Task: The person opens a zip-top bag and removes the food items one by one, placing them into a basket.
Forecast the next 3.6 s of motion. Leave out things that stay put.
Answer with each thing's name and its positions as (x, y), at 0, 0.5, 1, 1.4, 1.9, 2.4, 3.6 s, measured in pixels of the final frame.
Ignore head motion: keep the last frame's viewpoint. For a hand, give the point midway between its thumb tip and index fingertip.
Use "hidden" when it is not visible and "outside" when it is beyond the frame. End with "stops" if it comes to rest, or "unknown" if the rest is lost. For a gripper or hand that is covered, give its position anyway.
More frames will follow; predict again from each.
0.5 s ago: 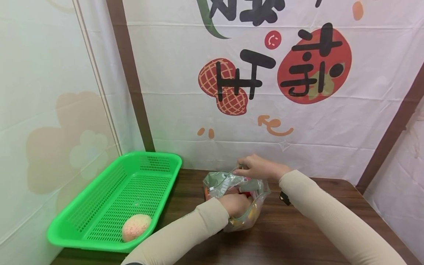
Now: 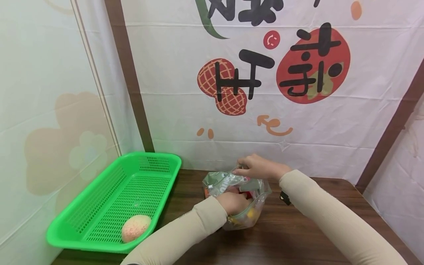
yellow mango: (246, 215) (250, 207) (249, 201) (249, 197) (250, 194) (243, 193) (186, 181)
left hand: (241, 207) (243, 204) (242, 202) (240, 198) (245, 194) (238, 192) (181, 180)

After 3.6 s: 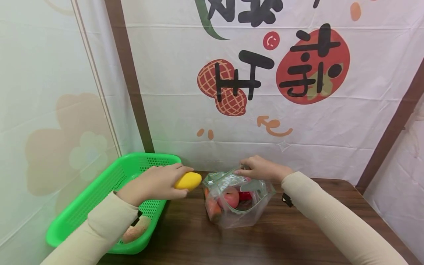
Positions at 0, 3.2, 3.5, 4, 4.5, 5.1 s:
yellow mango: (186, 181) hidden hidden (110, 226) stops

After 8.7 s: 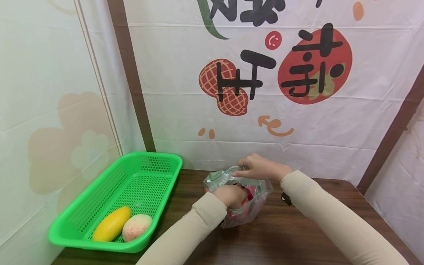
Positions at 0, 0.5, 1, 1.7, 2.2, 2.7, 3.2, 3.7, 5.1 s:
pinkish-red apple: (241, 207) (244, 202) (243, 198) (234, 189) (206, 179) (175, 176) (143, 175) (122, 190) (108, 210)
left hand: (233, 202) (235, 201) (234, 198) (227, 192) (201, 184) (168, 177) (136, 176) (118, 188) (99, 208)

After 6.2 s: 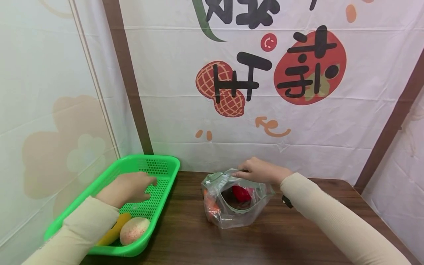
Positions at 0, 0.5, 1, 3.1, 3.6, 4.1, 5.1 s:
orange carrot: (211, 206) (211, 206) (211, 206) hidden hidden hidden (234, 190)
left hand: (144, 192) (188, 189) (218, 192) unknown

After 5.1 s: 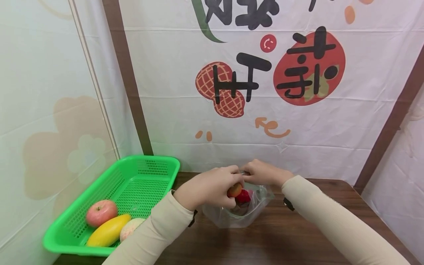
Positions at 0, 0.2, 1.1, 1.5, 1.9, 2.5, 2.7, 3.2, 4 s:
orange carrot: (234, 191) (232, 187) (221, 168) (207, 158) (191, 153) (165, 160) (158, 164) (154, 180) (157, 195)
left hand: (228, 193) (229, 188) (220, 158) (203, 146) (189, 141) (165, 147) (158, 149) (154, 164) (155, 180)

